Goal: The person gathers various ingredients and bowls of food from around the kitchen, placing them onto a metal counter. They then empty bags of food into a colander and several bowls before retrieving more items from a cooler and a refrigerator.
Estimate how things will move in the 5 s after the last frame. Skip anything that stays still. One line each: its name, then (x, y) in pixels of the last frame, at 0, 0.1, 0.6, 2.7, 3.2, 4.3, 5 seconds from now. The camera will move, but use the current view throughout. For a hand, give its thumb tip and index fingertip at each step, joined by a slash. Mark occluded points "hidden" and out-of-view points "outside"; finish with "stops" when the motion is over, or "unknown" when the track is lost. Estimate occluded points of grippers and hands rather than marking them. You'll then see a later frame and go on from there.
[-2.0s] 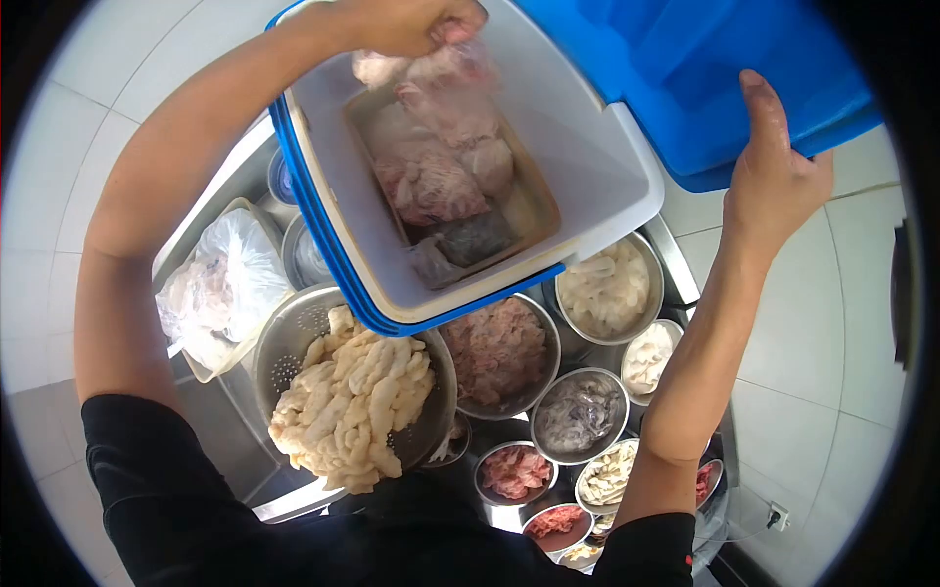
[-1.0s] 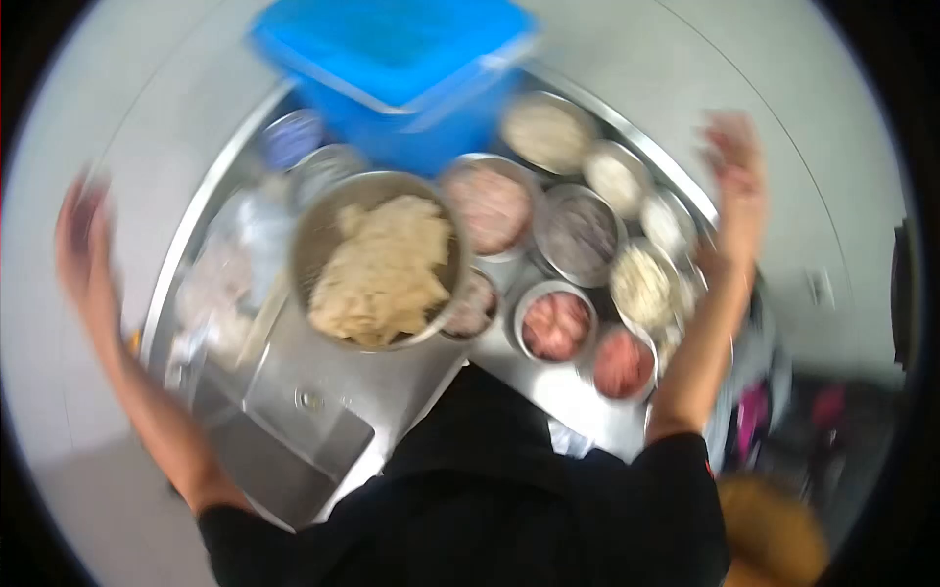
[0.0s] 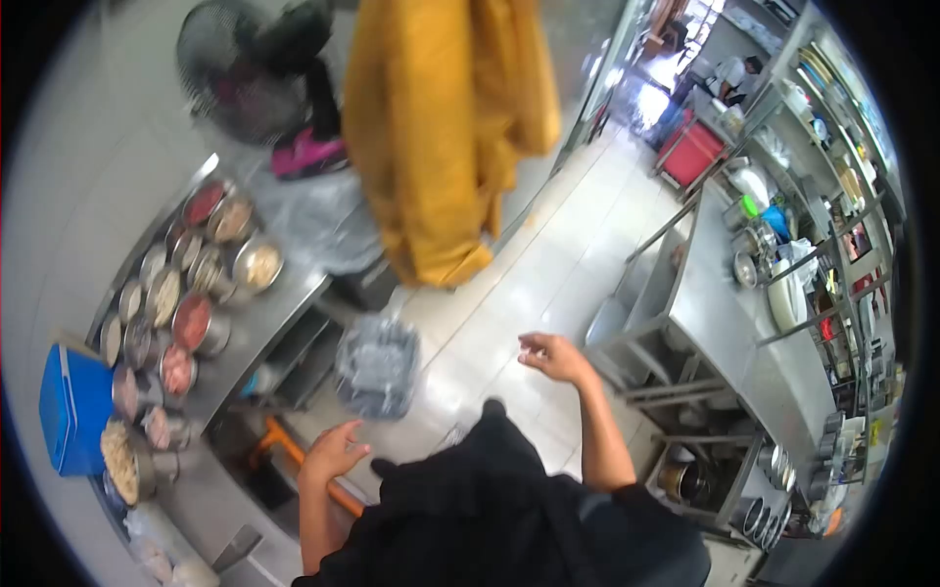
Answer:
freezer door: (566, 66) (566, 66) (566, 66) (564, 347) (562, 356) (578, 364) (470, 243)
large steel bowl of chopped meat: hidden hidden hidden hidden hidden (550, 187) (593, 195)
left hand: (370, 445)/(360, 420) (445, 387)/(439, 361) (603, 230)/(598, 214) (729, 375)/(723, 384) (742, 387)/(738, 396) (767, 417)/(766, 425) (594, 217)/(595, 221)
right hand: (522, 353)/(523, 335) (568, 311)/(567, 298) (634, 139)/(637, 127) (479, 182)/(474, 177) (464, 158)/(464, 163) (531, 184)/(536, 184) (565, 200)/(564, 195)

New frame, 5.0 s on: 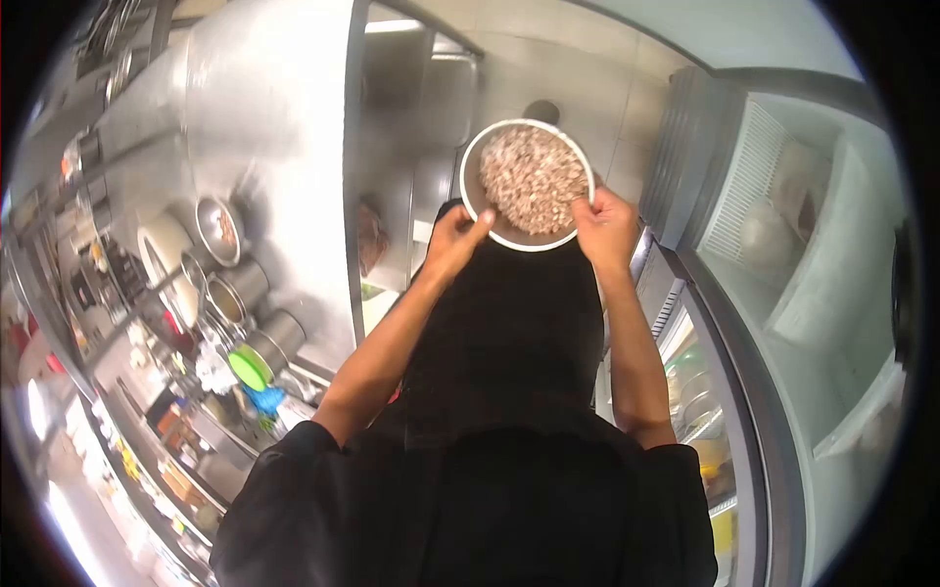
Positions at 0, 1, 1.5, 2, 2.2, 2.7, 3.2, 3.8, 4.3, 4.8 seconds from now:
large steel bowl of chopped meat: (527, 185) (532, 229) (428, 241) (428, 238) (432, 233) hidden hidden (373, 208) stops
small steel bowl with a little chopped meat: (219, 230) (508, 252) (426, 264) (426, 263) (422, 258) hidden hidden hidden hidden hidden
clear bag of orange-brown meat: (370, 238) (370, 238) (370, 238) (405, 189) (454, 169) (405, 200) (296, 186) stops
white translucent plastic bag: (767, 235) (767, 235) (767, 235) (767, 235) (767, 235) (767, 235) (767, 235) (784, 169) (774, 121) (778, 136)
left hand: (487, 210)/(481, 214) (494, 265)/(483, 258) (441, 270)/(435, 264) (441, 274)/(433, 268) (433, 265)/(427, 258) (359, 234)/(362, 227) (458, 198)/(463, 196) (567, 132)/(562, 138) (651, 68)/(641, 71) (562, 36)/(556, 43)
right hand: (580, 201)/(587, 213) (566, 233)/(575, 245) (428, 219)/(435, 212) (386, 181)/(392, 170) (435, 157)/(433, 146) (441, 133)/(435, 116) (260, 151)/(252, 122) (803, 128)/(818, 136) (778, 108)/(781, 116) (784, 121)/(791, 132)

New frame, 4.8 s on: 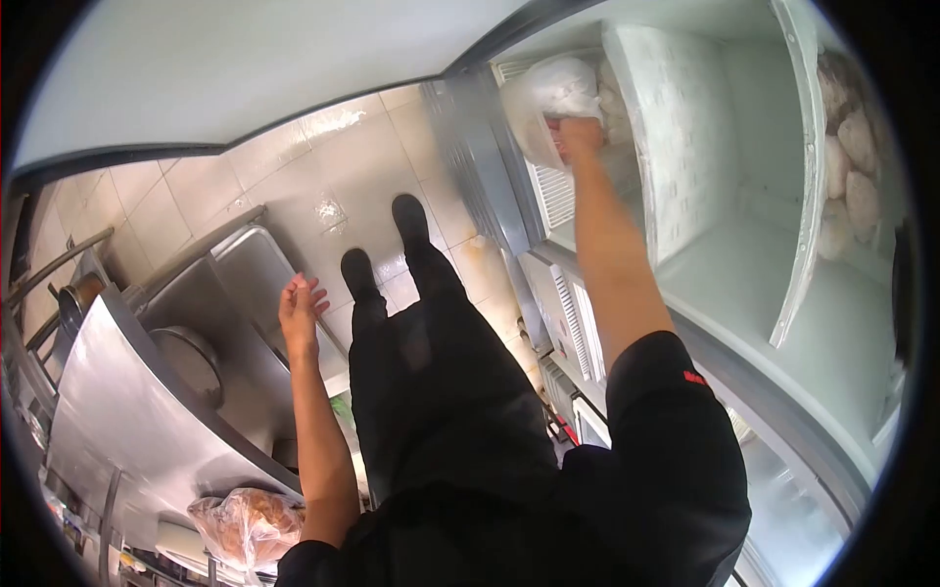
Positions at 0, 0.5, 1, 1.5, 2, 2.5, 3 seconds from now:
freezer door: (235, 66) (235, 66) (231, 74) (225, 87) (392, 121) (856, 189) (856, 189)
small bag of red meat: (558, 139) (570, 180) (546, 166) (523, 153) (500, 365) (418, 407) hidden
left hand: (303, 278)/(305, 275) (285, 220)/(289, 207) unknown
right hand: (565, 121)/(579, 124) (596, 193)/(599, 185) unknown

